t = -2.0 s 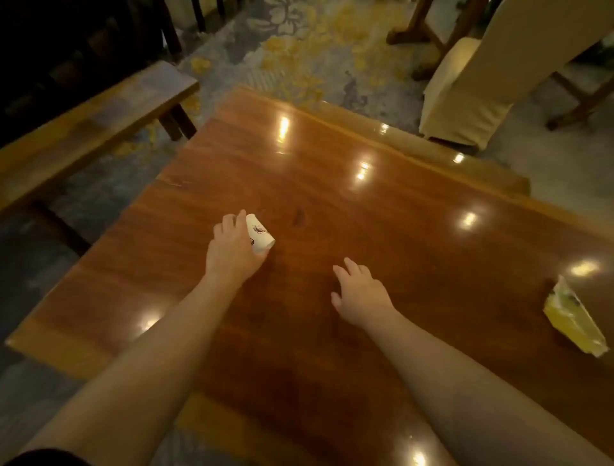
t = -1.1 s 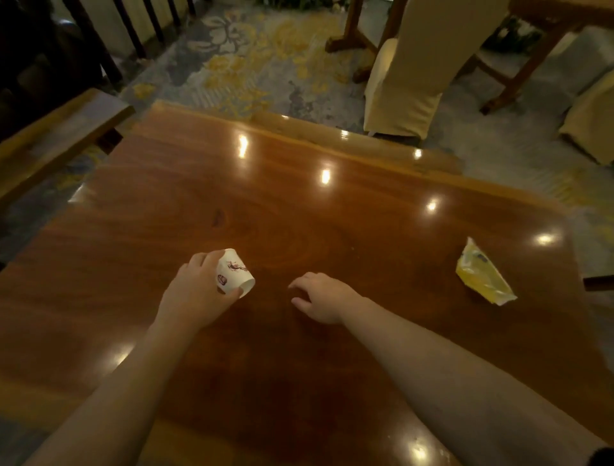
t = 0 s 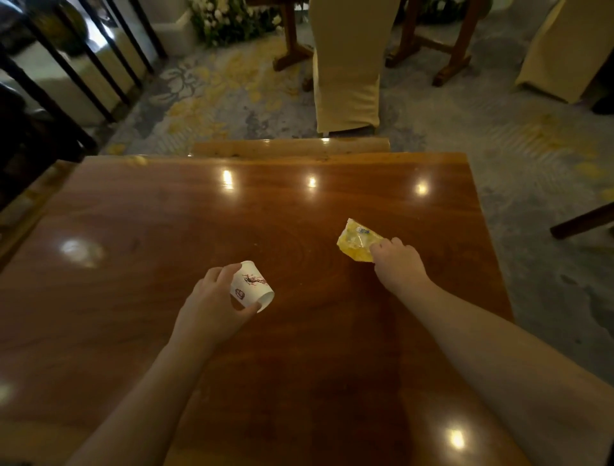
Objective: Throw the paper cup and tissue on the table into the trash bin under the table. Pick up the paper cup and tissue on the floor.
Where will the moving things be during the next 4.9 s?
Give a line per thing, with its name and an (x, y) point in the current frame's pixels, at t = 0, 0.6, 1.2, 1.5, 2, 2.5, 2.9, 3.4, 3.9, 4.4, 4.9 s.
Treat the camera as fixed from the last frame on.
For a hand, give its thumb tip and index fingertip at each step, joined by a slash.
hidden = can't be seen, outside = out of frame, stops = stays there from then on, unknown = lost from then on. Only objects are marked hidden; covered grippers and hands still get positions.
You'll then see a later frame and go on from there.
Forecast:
white paper cup with red print: (251, 286) (173, 388) outside outside outside outside outside hidden hidden hidden hidden
yellow plastic tissue packet: (360, 241) (301, 337) outside outside outside outside outside outside outside hidden hidden
left hand: (259, 305)/(238, 263) (183, 415)/(156, 351) outside outside outside outside outside outside outside outside outside
right hand: (380, 259)/(375, 252) (327, 380)/(328, 364) outside outside outside outside outside outside outside outside outside

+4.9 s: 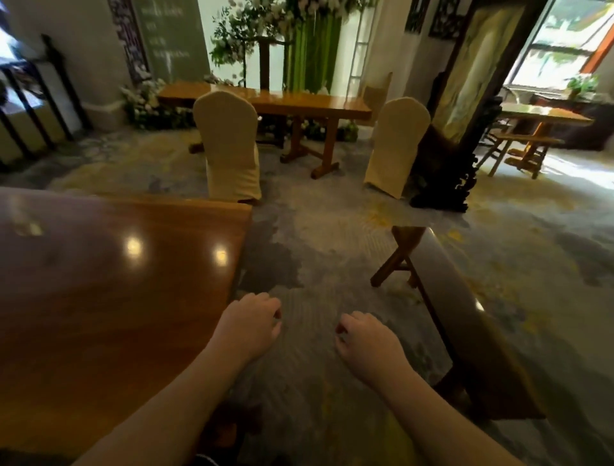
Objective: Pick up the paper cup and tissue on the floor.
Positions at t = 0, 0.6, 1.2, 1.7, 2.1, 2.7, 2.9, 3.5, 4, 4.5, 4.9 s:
white paper cup with red print: hidden hidden (227, 236) (227, 236) (227, 236) (227, 236) (227, 236) (226, 239) (221, 220) (194, 167) (176, 147)
left hand: (284, 319)/(282, 313) (309, 215)/(306, 212) (301, 168)/(299, 166) (269, 156)/(266, 156) (248, 152)/(246, 153) (236, 171)/(233, 175) (230, 191)/(227, 198) (228, 235)/(225, 244) (221, 215)/(221, 225) (195, 162)/(193, 172) (178, 143)/(175, 152)
right hand: (332, 336)/(336, 334) (344, 207)/(346, 209) (324, 160)/(325, 162) (286, 149)/(287, 150) (261, 143)/(262, 144) (235, 161)/(236, 161) (234, 179)/(235, 180) (240, 227)/(230, 227) (229, 213)/(227, 217) (202, 158)/(204, 160) (180, 141)/(179, 144)

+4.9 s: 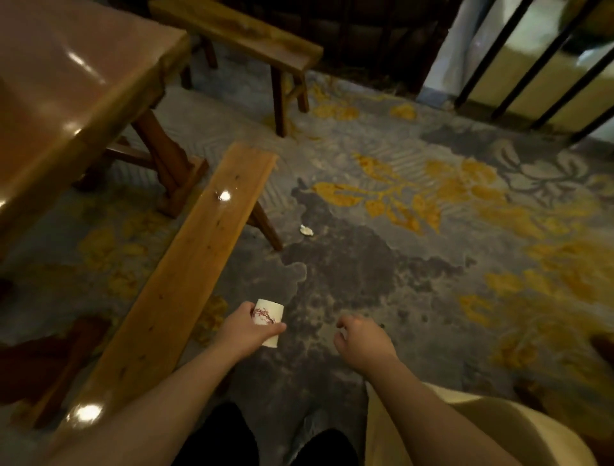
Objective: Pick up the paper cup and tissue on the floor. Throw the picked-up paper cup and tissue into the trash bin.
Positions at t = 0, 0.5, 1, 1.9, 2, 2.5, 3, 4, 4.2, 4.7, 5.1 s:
white paper cup with red print: (268, 321) (293, 238) (295, 201) (303, 242) (302, 241) (316, 190) (310, 57) outside outside outside outside
crumpled white tissue: (306, 231) (306, 231) (306, 231) (306, 234) (310, 244) (339, 193) (345, 46) outside outside outside outside
left hand: (287, 327)/(263, 315) (310, 235)/(288, 239) (304, 193)/(288, 203) (309, 236)/(295, 244) (308, 235)/(295, 243) (323, 184)/(309, 192) (323, 52)/(301, 58) outside outside outside outside
right hand: (336, 330)/(340, 326) (344, 243)/(346, 239) (321, 201)/(324, 200) (311, 238)/(306, 235) (313, 242)/(311, 243) (339, 197)/(337, 195) (347, 45)/(345, 47) outside outside outside outside

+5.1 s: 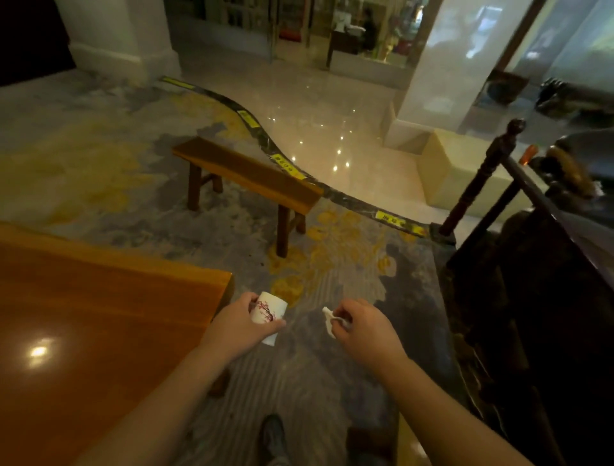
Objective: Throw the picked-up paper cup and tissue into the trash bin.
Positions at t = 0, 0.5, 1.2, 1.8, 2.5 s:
white paper cup with red print: (269, 315) (242, 200) (167, 152) (52, 142) outside
crumpled white tissue: (331, 320) (285, 197) (196, 137) (83, 119) outside
left hand: (287, 321)/(262, 298) (256, 196)/(236, 196) (178, 142)/(153, 155) (60, 131)/(39, 146) outside
right hand: (333, 321)/(337, 322) (286, 197)/(288, 196) (197, 136)/(199, 136) (84, 118)/(87, 116) outside

